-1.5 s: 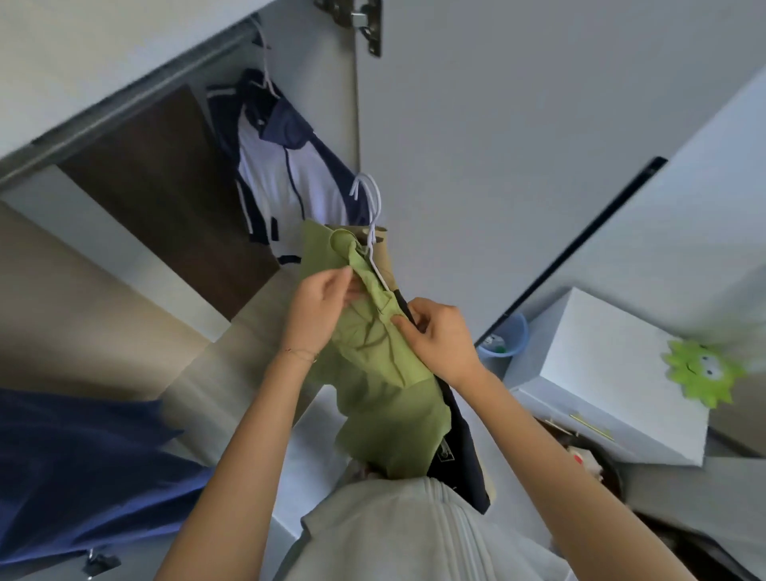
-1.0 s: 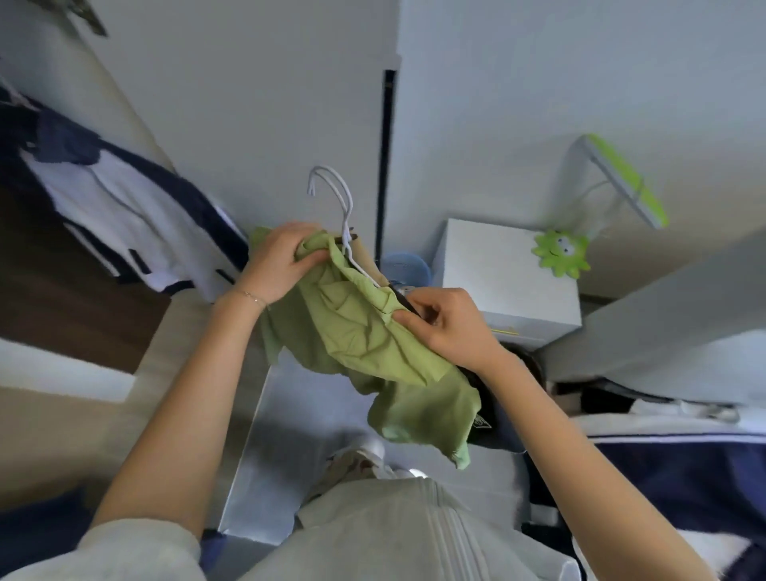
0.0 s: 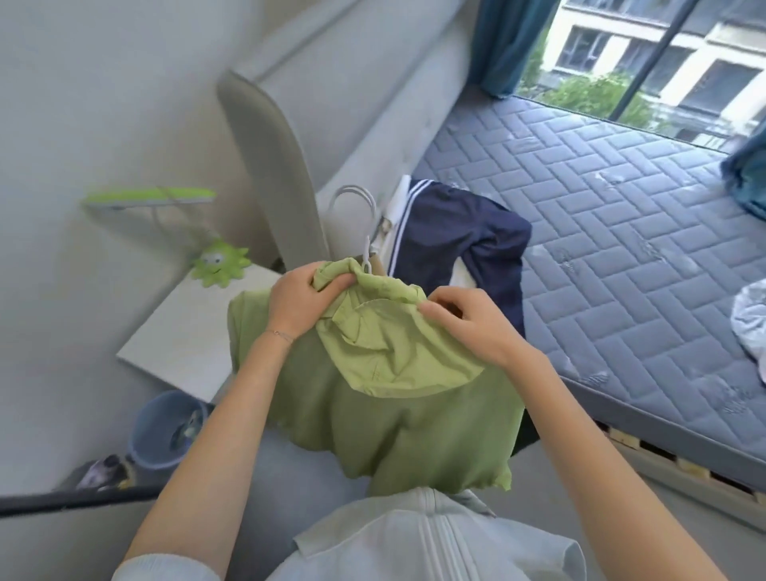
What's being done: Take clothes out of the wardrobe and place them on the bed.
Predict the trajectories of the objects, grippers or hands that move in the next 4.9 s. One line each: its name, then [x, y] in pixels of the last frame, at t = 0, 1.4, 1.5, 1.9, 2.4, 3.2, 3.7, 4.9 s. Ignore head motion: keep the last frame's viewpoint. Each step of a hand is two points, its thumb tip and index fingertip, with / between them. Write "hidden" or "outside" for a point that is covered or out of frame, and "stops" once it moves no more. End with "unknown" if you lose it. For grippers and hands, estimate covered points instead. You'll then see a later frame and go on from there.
green hooded jacket bundled with dark and tan clothes on white hangers: [383, 383] [478, 160] [473, 164] [455, 214] [455, 207] [463, 188] [463, 188] hidden
left hand: [360, 269]/[347, 286] [486, 96]/[464, 103] [484, 102]/[465, 108] [466, 156]/[455, 164] [450, 160]/[445, 153] [349, 231]/[321, 225] [184, 573]/outside unknown
right hand: [426, 303]/[441, 321] [519, 108]/[534, 123] [514, 114]/[530, 125] [492, 169]/[497, 177] [482, 174]/[487, 168] [384, 216]/[370, 197] [236, 446]/[190, 436] outside

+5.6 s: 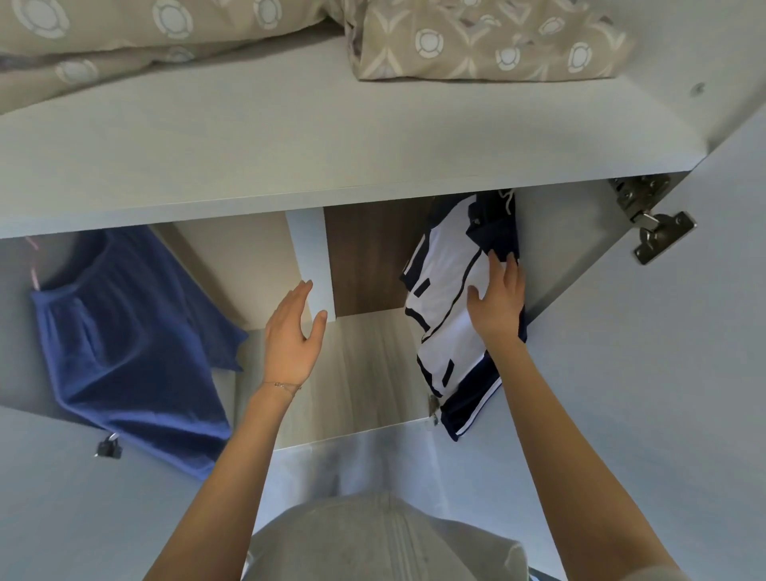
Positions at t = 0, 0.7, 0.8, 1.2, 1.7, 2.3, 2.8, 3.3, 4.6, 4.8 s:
white and navy zip jacket on a hanger: [461, 305] [454, 311] [452, 313] [401, 344] [297, 357] [254, 363] [273, 357] [312, 382] [419, 427] [468, 531]
blue trousers on a pink hanger: [138, 347] [138, 347] [138, 347] [138, 347] [138, 347] [133, 356] [153, 352] [261, 384] [381, 505] [403, 573]
left hand: [323, 309]/[309, 281] [323, 312]/[310, 283] [320, 315]/[308, 286] [258, 319]/[243, 291] [81, 297]/[32, 277] [67, 277]/[86, 268] [112, 283]/[116, 272] [252, 321]/[257, 315] [399, 388]/[412, 359] [476, 478]/[467, 447]
right hand: [473, 286]/[496, 254] [493, 246]/[494, 263] [489, 248]/[493, 267] [402, 294]/[408, 316] [310, 313]/[318, 336] [259, 314]/[268, 338] [276, 313]/[285, 338] [302, 322]/[315, 350] [437, 531]/outside outside

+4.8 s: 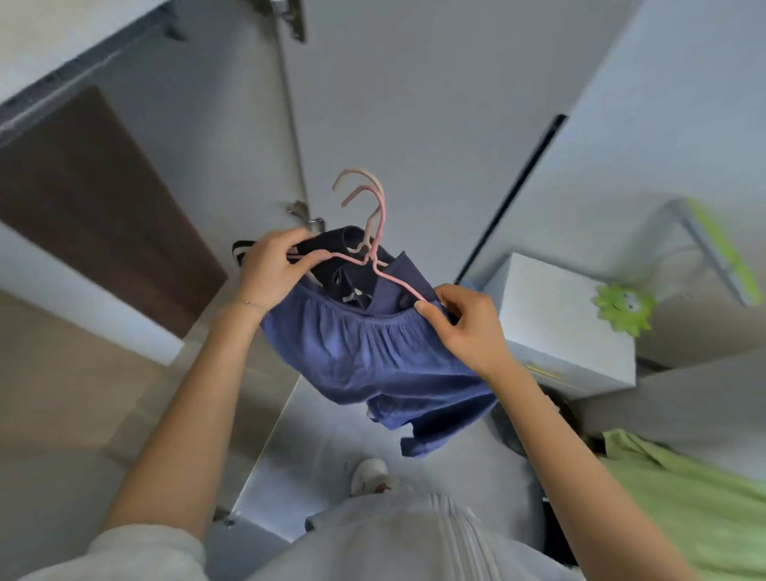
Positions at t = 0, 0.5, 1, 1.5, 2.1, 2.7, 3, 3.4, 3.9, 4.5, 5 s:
white and navy zip jacket on a hanger: [359, 276] [562, 361] outside outside outside outside outside stops
blue trousers on a pink hanger: [371, 359] [559, 455] outside outside outside outside outside outside outside outside outside
left hand: [338, 250]/[323, 250] [647, 343]/[595, 336] outside outside outside outside outside outside outside outside outside
right hand: [428, 300]/[457, 322] [726, 454]/[759, 510] outside outside outside outside outside outside outside outside outside

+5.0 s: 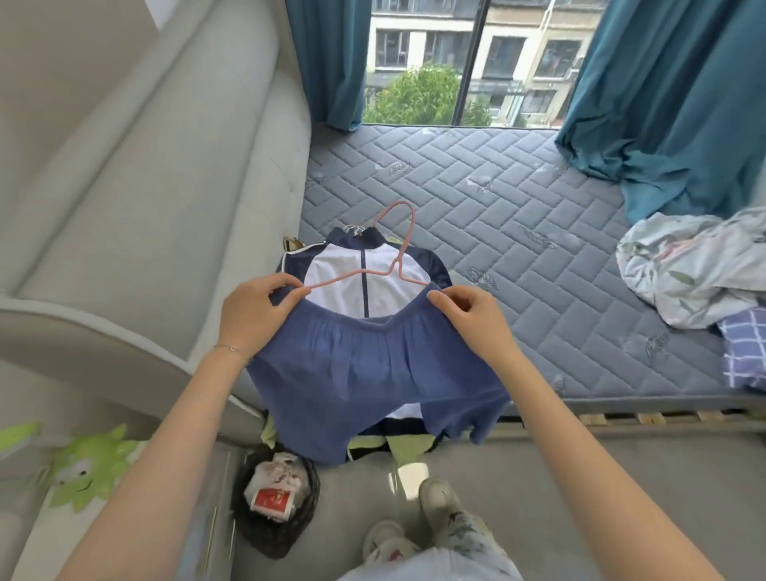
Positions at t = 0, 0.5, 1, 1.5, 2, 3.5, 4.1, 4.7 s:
blue trousers on a pink hanger: [371, 371] [486, 410] [641, 399] [687, 348] [718, 319] [589, 322] [597, 321] [597, 321]
left hand: [311, 289]/[307, 294] [457, 303]/[448, 306] [620, 304]/[612, 309] [666, 273]/[664, 277] [706, 254]/[702, 259] [558, 260]/[559, 260] [595, 262]/[585, 254] [689, 285]/[669, 271]
right hand: [437, 292]/[437, 313] [590, 325]/[584, 337] [762, 316]/[757, 328] outside outside [603, 255]/[599, 255] [640, 265]/[635, 252] [722, 268]/[704, 249]

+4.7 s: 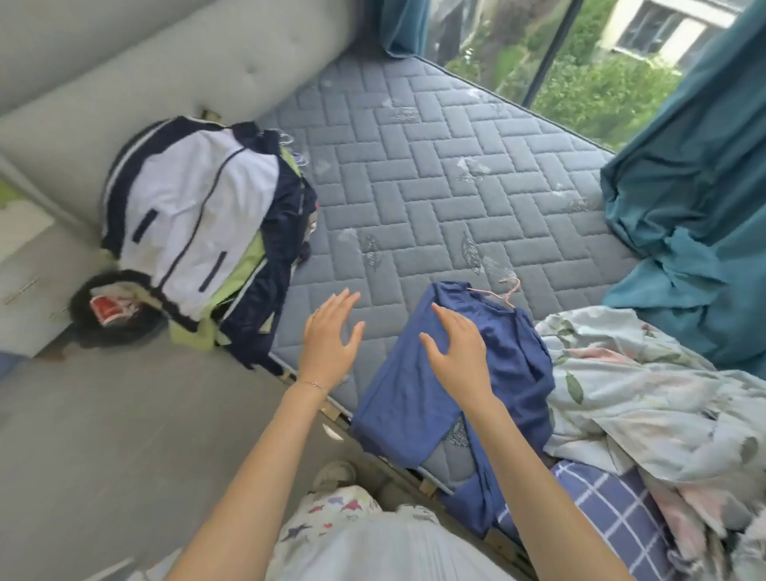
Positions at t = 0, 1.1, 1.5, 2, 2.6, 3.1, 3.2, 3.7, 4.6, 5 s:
white and navy zip jacket on a hanger: [201, 222] [201, 222] [201, 222] [201, 222] [201, 222] [241, 236] [238, 235] [200, 217] [158, 261] [212, 297]
left hand: [360, 322]/[357, 295] outside [30, 167]/[27, 148] [132, 125]/[139, 114] [211, 133]/[216, 121] [222, 129]/[222, 130] [218, 129]/[218, 130] [153, 115]/[154, 117] [77, 150]/[82, 149] [148, 193]/[140, 196]
right hand: [423, 336]/[435, 307] [99, 243]/[110, 212] [110, 166]/[126, 146] [179, 143]/[196, 131] [255, 160]/[275, 155] [261, 157]/[285, 156] [261, 152]/[280, 155] [210, 136]/[207, 144] [159, 202]/[152, 233] [218, 242]/[221, 267]

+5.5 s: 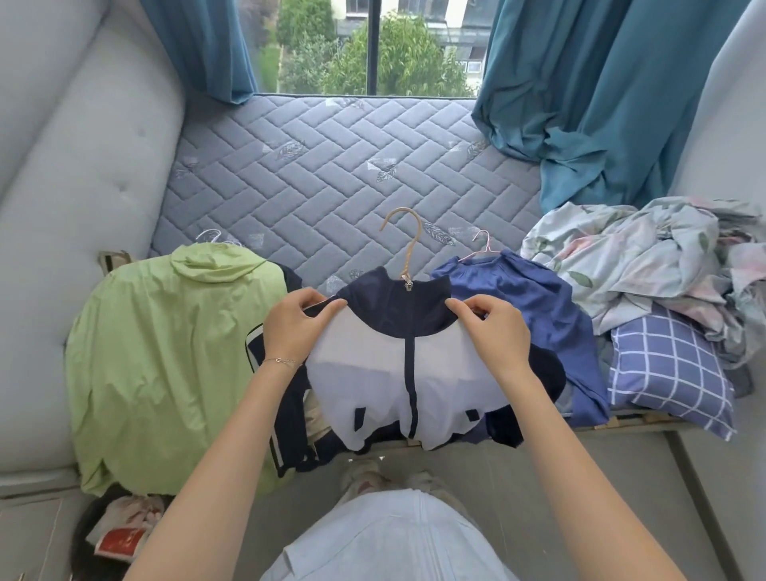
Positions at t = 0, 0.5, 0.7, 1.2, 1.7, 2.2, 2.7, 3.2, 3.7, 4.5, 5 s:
green hooded jacket bundled with dark and tan clothes on white hangers: [174, 359] [174, 359] [174, 359] [174, 359] [174, 359] [174, 359] [174, 359] [174, 359] [174, 359] [230, 368] [214, 360]
white and navy zip jacket on a hanger: [407, 365] [401, 327] [392, 335] [388, 337] stops
left hand: [342, 298]/[328, 308] [358, 258]/[351, 265] [355, 266]/[351, 271] [352, 268]/[348, 272] [348, 267]/[342, 255] [302, 322]/[289, 298] [108, 374]/[87, 346] [43, 344]/[30, 320] [124, 292]/[121, 278] [171, 255]/[167, 257] [149, 254]/[141, 259]
right hand: [451, 296]/[455, 312] [426, 252]/[430, 265] [412, 262]/[416, 271] [397, 275]/[404, 272] [394, 271]/[399, 257] [352, 304]/[354, 282] [204, 347]/[205, 314] [148, 330]/[155, 297] [189, 285]/[195, 264] [210, 261]/[232, 250] [190, 251]/[212, 258]

